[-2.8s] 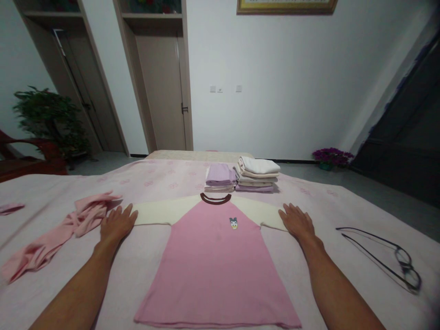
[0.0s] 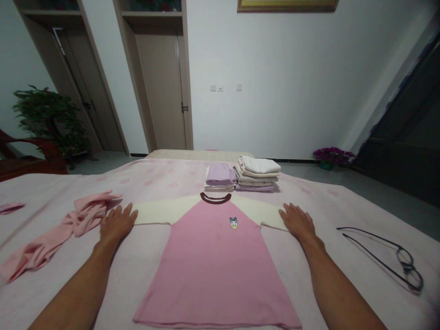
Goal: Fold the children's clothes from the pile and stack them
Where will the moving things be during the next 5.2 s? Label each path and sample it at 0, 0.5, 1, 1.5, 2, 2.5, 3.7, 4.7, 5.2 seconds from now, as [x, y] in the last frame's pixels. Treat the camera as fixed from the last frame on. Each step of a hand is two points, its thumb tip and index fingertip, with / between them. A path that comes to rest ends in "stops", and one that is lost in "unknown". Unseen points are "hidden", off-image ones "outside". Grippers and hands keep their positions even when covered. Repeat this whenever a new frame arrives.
pink child's shirt with cream sleeves: [216, 246] [216, 246] [216, 246] [216, 246] [216, 246] [216, 246] [216, 257] [214, 255] [214, 253]
left hand: [135, 211]/[131, 205] [135, 211]/[126, 205] [129, 211]/[122, 210] [126, 208]/[122, 210] [132, 210]/[128, 212] [140, 207]/[135, 205] [214, 234]/[216, 234] [190, 238]/[196, 240] [175, 228]/[175, 229]
right hand: [282, 211]/[286, 205] [282, 211]/[285, 205] [283, 211]/[285, 205] [282, 211]/[285, 205] [283, 212]/[284, 206] [281, 210]/[279, 206] [212, 226]/[208, 232] [215, 231]/[210, 227] [217, 231]/[212, 227]

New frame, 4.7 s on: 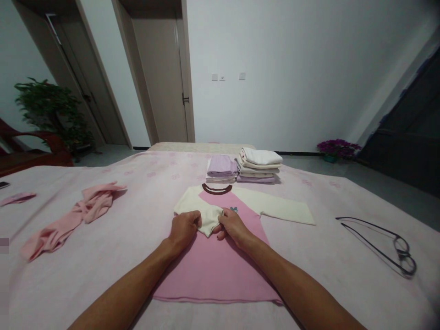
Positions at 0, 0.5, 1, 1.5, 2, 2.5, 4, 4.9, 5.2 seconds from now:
pink child's shirt with cream sleeves: [216, 242] [215, 241] [216, 237] [223, 237] [218, 249] [229, 227] [225, 237] stops
left hand: [192, 225]/[198, 227] [177, 216]/[178, 217] [171, 250]/[166, 253] [199, 258]/[200, 257] [196, 198]/[196, 202] [200, 198]/[197, 188] [211, 200]/[208, 191] [213, 212]/[205, 200] [213, 212]/[205, 199]
right hand: [216, 219]/[211, 215] [218, 219]/[213, 215] [224, 202]/[221, 202] [235, 173]/[231, 173] [202, 226]/[198, 230] [202, 256]/[196, 251] [190, 286]/[187, 277] [218, 216]/[213, 222] [274, 195]/[272, 189]

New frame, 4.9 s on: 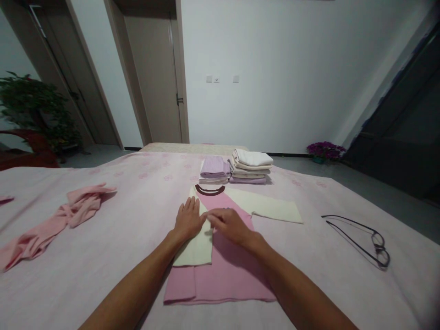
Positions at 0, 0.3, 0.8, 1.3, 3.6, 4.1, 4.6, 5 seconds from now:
pink child's shirt with cream sleeves: [217, 242] [217, 240] [218, 239] [218, 229] hidden [214, 239] stops
left hand: [205, 213]/[198, 201] [205, 212]/[198, 200] [200, 211]/[199, 202] [256, 257]/[260, 254] unknown
right hand: [209, 217]/[204, 223] [264, 195]/[263, 189] [288, 203]/[288, 199] [286, 197]/[289, 197] unknown

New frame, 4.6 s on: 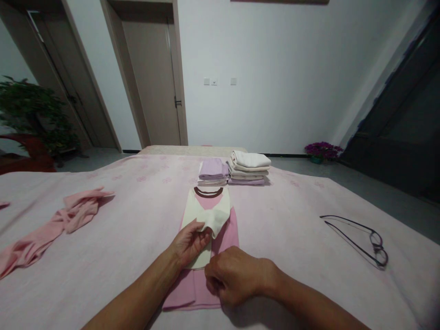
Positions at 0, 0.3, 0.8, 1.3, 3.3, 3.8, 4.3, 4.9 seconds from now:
pink child's shirt with cream sleeves: [213, 241] [214, 242] [213, 244] [212, 235] [210, 241] [209, 241] [209, 242] [208, 233]
left hand: [206, 225]/[203, 220] [207, 226]/[205, 220] [211, 230]/[210, 224] [219, 239]/[221, 235] [208, 211]/[207, 212] [206, 205]/[202, 213] [203, 207]/[203, 207] [224, 251]/[225, 228]
right hand: [222, 296]/[215, 296] [217, 306]/[215, 307] [233, 219]/[225, 218] [227, 201]/[220, 199] unknown

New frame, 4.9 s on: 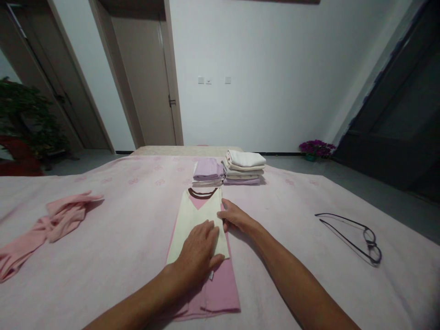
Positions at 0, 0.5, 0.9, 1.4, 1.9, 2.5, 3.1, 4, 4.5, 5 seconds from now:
pink child's shirt with cream sleeves: [202, 237] [202, 231] [202, 233] [202, 234] [204, 247] [200, 247] [200, 246] [200, 246] [207, 248] [202, 245]
left hand: [219, 254]/[220, 231] [217, 252]/[216, 257] [218, 263]/[219, 259] [216, 263]/[219, 266] [206, 241]/[207, 242] [190, 261]/[197, 264] [190, 259]/[193, 265] [192, 261]/[194, 267] [210, 243]/[212, 224] [209, 250]/[213, 226]
right hand: [218, 216]/[215, 206] [226, 203]/[220, 194] [217, 206]/[215, 195] [217, 204]/[216, 192] [217, 207]/[216, 194] [224, 248]/[210, 244] [227, 250]/[217, 252] [224, 257]/[228, 263] [222, 224]/[216, 215] [214, 204]/[215, 193]

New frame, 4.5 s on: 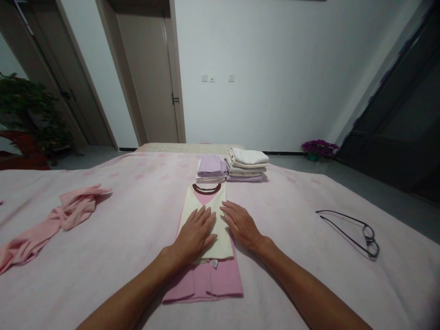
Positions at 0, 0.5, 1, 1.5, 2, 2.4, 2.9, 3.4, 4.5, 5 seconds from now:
pink child's shirt with cream sleeves: [212, 238] [207, 236] [207, 236] [204, 237] [203, 236] [203, 237] [205, 212] stops
left hand: [214, 235]/[216, 218] [213, 242]/[217, 220] [176, 243]/[187, 238] [173, 245]/[184, 242] [176, 244]/[185, 239] [176, 244]/[187, 243] [188, 212]/[184, 220] [182, 216]/[178, 225] [177, 235]/[191, 212] [183, 233]/[190, 213]
right hand: [226, 217]/[220, 210] [217, 200]/[218, 189] [232, 222]/[224, 212] [229, 241]/[218, 238] [228, 246]/[216, 235] [224, 262]/[211, 248] [220, 209]/[218, 217] [224, 206]/[220, 201] [227, 236]/[213, 217] [232, 224]/[219, 211]

